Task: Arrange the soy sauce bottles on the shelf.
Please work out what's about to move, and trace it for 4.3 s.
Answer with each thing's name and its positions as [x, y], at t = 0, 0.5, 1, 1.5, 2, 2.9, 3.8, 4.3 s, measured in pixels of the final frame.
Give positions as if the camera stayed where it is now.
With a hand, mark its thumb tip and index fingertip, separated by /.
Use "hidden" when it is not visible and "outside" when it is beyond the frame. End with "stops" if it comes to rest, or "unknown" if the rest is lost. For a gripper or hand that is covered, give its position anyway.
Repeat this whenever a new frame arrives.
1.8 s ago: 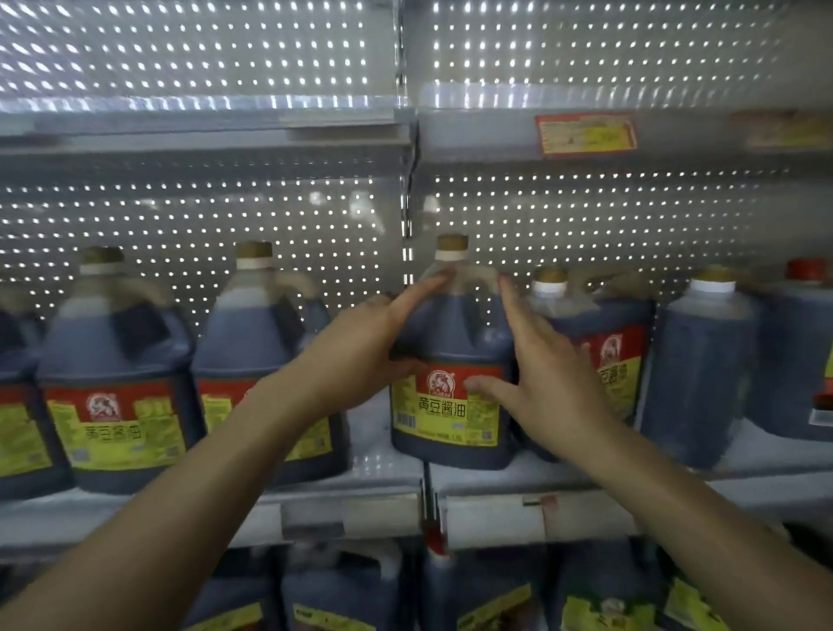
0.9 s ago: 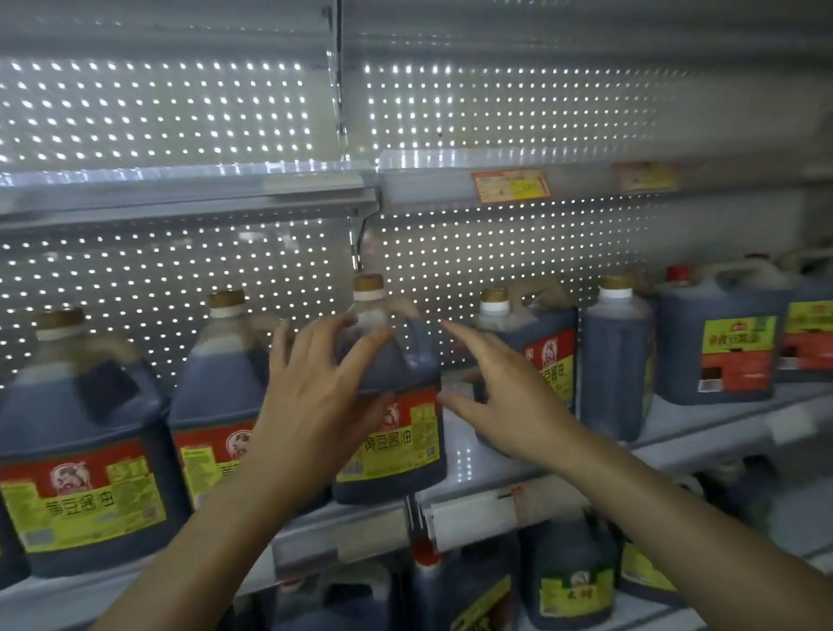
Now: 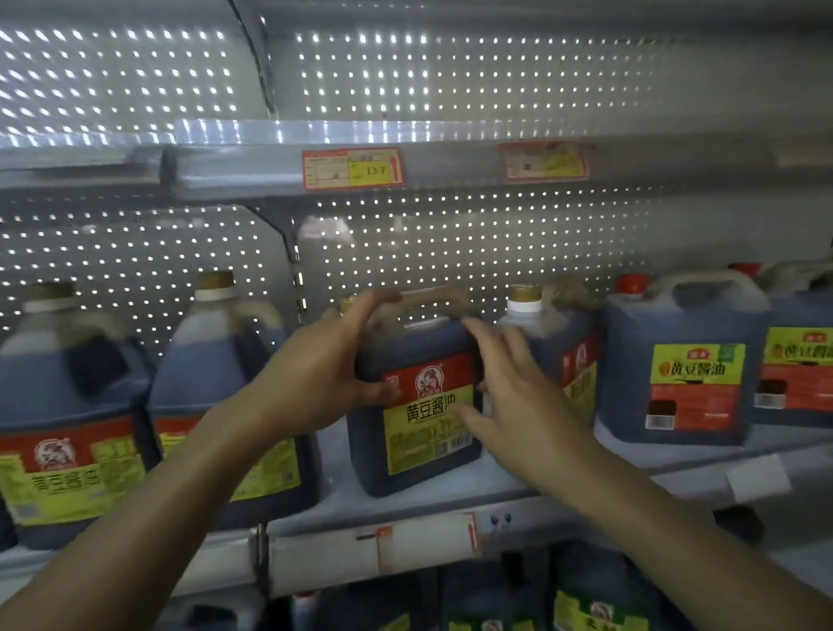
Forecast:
square soy sauce jug with gold cap: [414, 397] [383, 401] [375, 406] [383, 401] stops
square soy sauce jug with gold cap: [553, 364] [553, 364] [553, 364] [553, 364] [550, 388] [528, 388] [506, 383] [506, 383]
square soy sauce jug with red cap: [683, 362] [683, 362] [683, 362] [683, 362] [683, 362] [683, 362] [675, 364] [653, 375]
left hand: [398, 395]/[398, 297] [348, 396]/[342, 301] [345, 403]/[334, 301] [365, 383]/[367, 299] [585, 375]/[583, 272] [509, 377]/[510, 294] [650, 336]/[671, 279] [658, 361]/[665, 285]
right hand: [447, 398]/[466, 309] [406, 400]/[448, 298] [413, 393]/[443, 300] [448, 383]/[462, 307] [575, 364]/[582, 264] [554, 370]/[579, 271] [723, 356]/[748, 275] [713, 356]/[723, 280]

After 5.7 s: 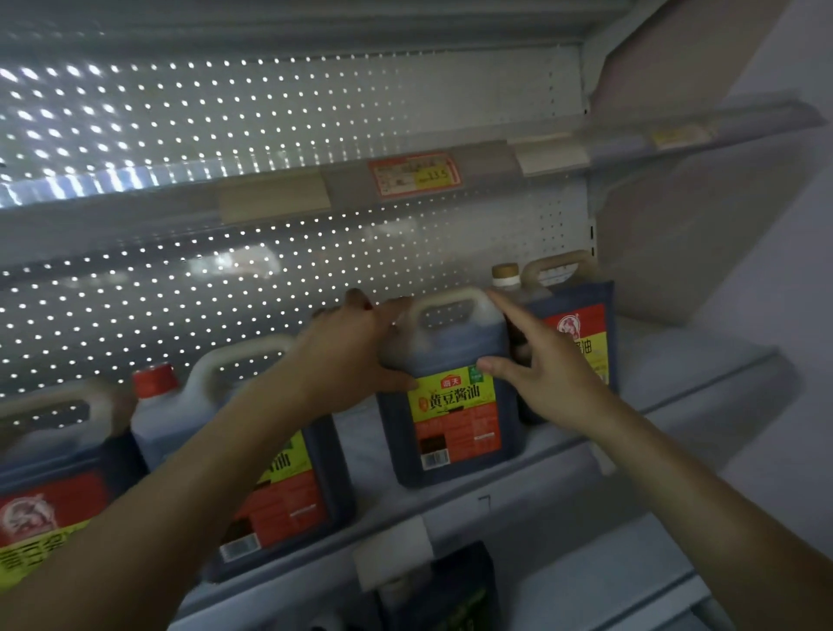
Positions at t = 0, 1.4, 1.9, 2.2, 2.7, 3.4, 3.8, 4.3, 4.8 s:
square soy sauce jug with red cap: [449, 390] [401, 410] [401, 410] [401, 410] [401, 410] [401, 410] [401, 410] hidden hidden
square soy sauce jug with gold cap: [566, 336] [550, 352] [526, 362] [518, 368] [518, 368] [518, 368] [518, 368] hidden hidden
left hand: [413, 385]/[409, 297] [529, 342]/[521, 275] [495, 348]/[490, 267] [453, 391]/[454, 312] outside/[191, 564] unknown
right hand: [480, 360]/[484, 289] [573, 320]/[593, 266] [546, 344]/[574, 281] [547, 398]/[580, 346] outside/[358, 561] unknown

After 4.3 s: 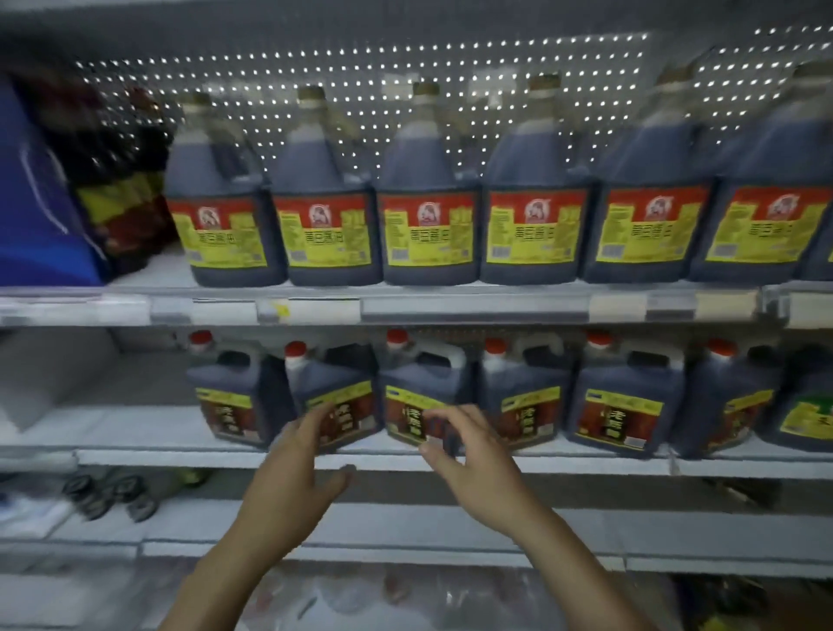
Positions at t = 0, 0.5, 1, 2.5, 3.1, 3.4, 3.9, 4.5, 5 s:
red-capped vinegar jug with brown label: [237, 394] [251, 407] [255, 406] [232, 403] stops
red-capped vinegar jug with brown label: [332, 397] [332, 397] [332, 397] [327, 395] [317, 394] stops
left hand: [353, 467]/[338, 400] [208, 405]/[191, 355] [215, 395]/[215, 358] [302, 389]/[299, 354] [292, 380]/[299, 343] [289, 379]/[298, 345] [353, 377]/[366, 338] [393, 391]/[405, 338] [405, 382]/[404, 337]
right hand: [424, 440]/[424, 415] [278, 398]/[284, 376] [244, 398]/[274, 354] [345, 386]/[365, 367] [327, 385]/[358, 360] [327, 388]/[357, 360] [433, 390]/[464, 357] [438, 390]/[454, 356] [432, 384]/[450, 348]

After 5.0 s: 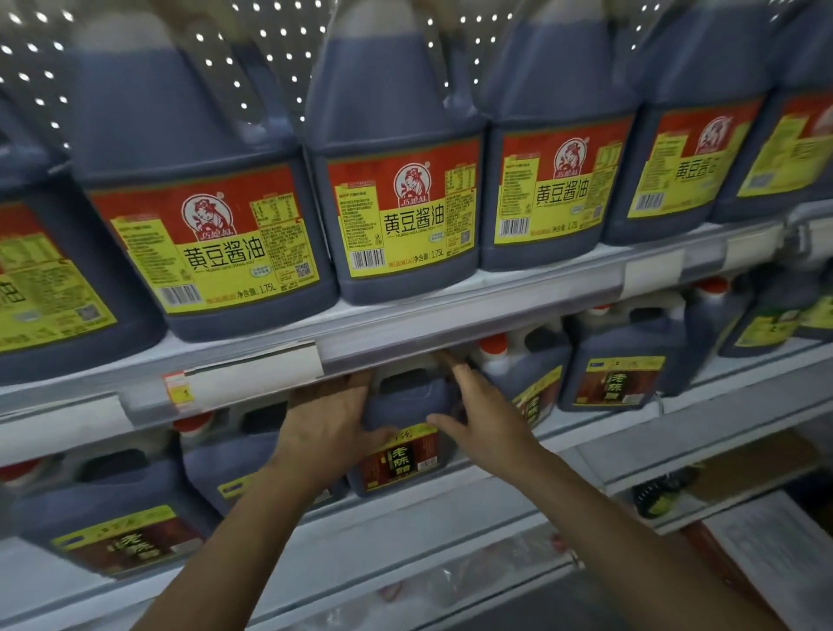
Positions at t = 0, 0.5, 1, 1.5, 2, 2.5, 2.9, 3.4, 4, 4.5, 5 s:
red-capped vinegar jug with brown label: [401, 429] [374, 423] stops
red-capped vinegar jug with brown label: [527, 375] [522, 387] [514, 389] [494, 395] [498, 399] [505, 393] [485, 387] stops
red-capped vinegar jug with brown label: [625, 355] [625, 355] [625, 355] [625, 355] [625, 355] [625, 355] [620, 356] [610, 361] [587, 369] stops
left hand: [395, 421]/[375, 357] [516, 396]/[501, 326] [492, 425]/[478, 345] [469, 422]/[454, 341] [482, 399]/[466, 354] [504, 388]/[501, 330] [611, 358]/[620, 305] [610, 358]/[602, 312] [664, 344]/[669, 287] [721, 339]/[702, 284] [705, 343]/[710, 284]
right hand: [430, 411]/[439, 356] [558, 376]/[569, 326] [543, 364]/[554, 334] [520, 378]/[543, 340] [522, 384]/[544, 351] [545, 377]/[559, 335] [661, 344]/[676, 297] [652, 351]/[658, 296] [695, 328]/[696, 290] [739, 326]/[759, 254] [747, 323]/[761, 263]

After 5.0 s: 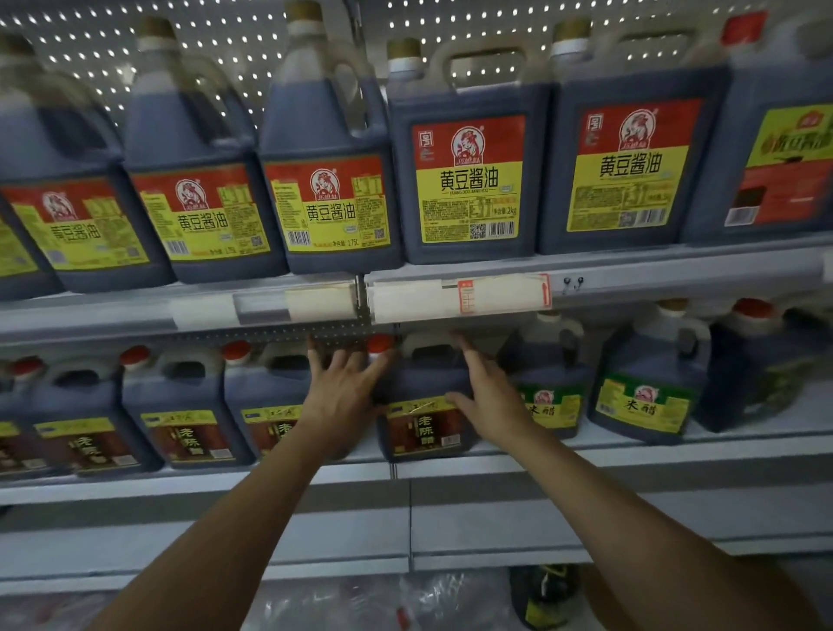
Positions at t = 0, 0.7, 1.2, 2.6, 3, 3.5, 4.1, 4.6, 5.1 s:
red-capped vinegar jug with brown label: [423, 401] [387, 395] stops
rice vinegar jug with green and yellow label: [544, 380] [544, 380] [545, 387] [485, 386] [478, 386] stops
rice vinegar jug with green and yellow label: [648, 377] [648, 377] [648, 377] [648, 377] [649, 379] [607, 380] [575, 387] [569, 381] [569, 381]
left hand: [389, 403]/[391, 340] [399, 393]/[404, 344] [524, 391]/[545, 330] [515, 412]/[524, 378] [636, 374]/[639, 308] [588, 395]/[587, 313] [544, 403]/[550, 337] [720, 383]/[750, 328] [749, 382]/[772, 322]
right hand: [447, 391]/[454, 327] [436, 382]/[456, 339] [565, 396]/[583, 334] [564, 394]/[572, 361] [687, 391]/[717, 335] [638, 385]/[649, 322] [597, 395]/[621, 329] [808, 378]/[822, 351] [787, 371]/outside

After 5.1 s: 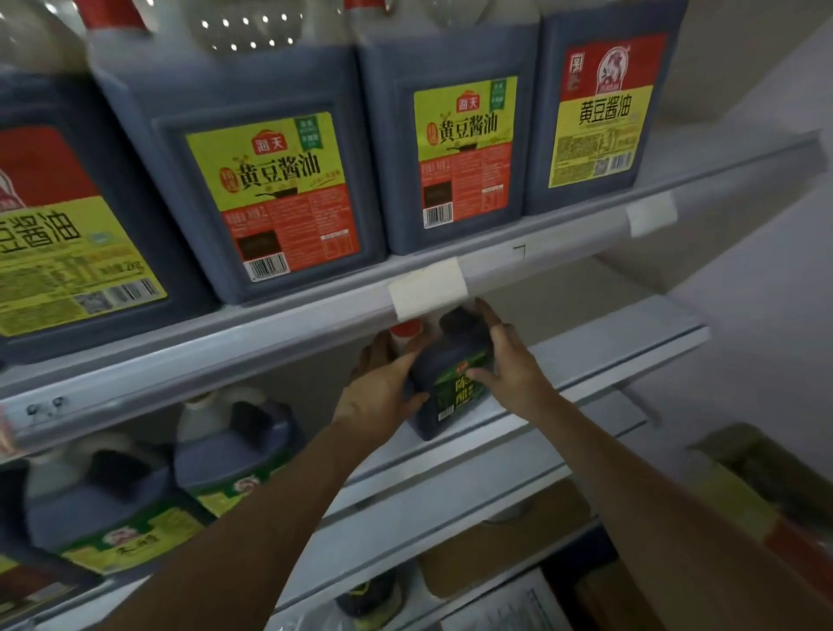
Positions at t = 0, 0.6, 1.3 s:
red-capped vinegar jug with dark green label: [449, 371] [364, 411] [364, 416]
left hand: [426, 398]/[430, 334] [320, 440]/[335, 369] [260, 456]/[294, 399]
right hand: [467, 370]/[482, 298] [379, 419]/[404, 345] [376, 436]/[400, 368]

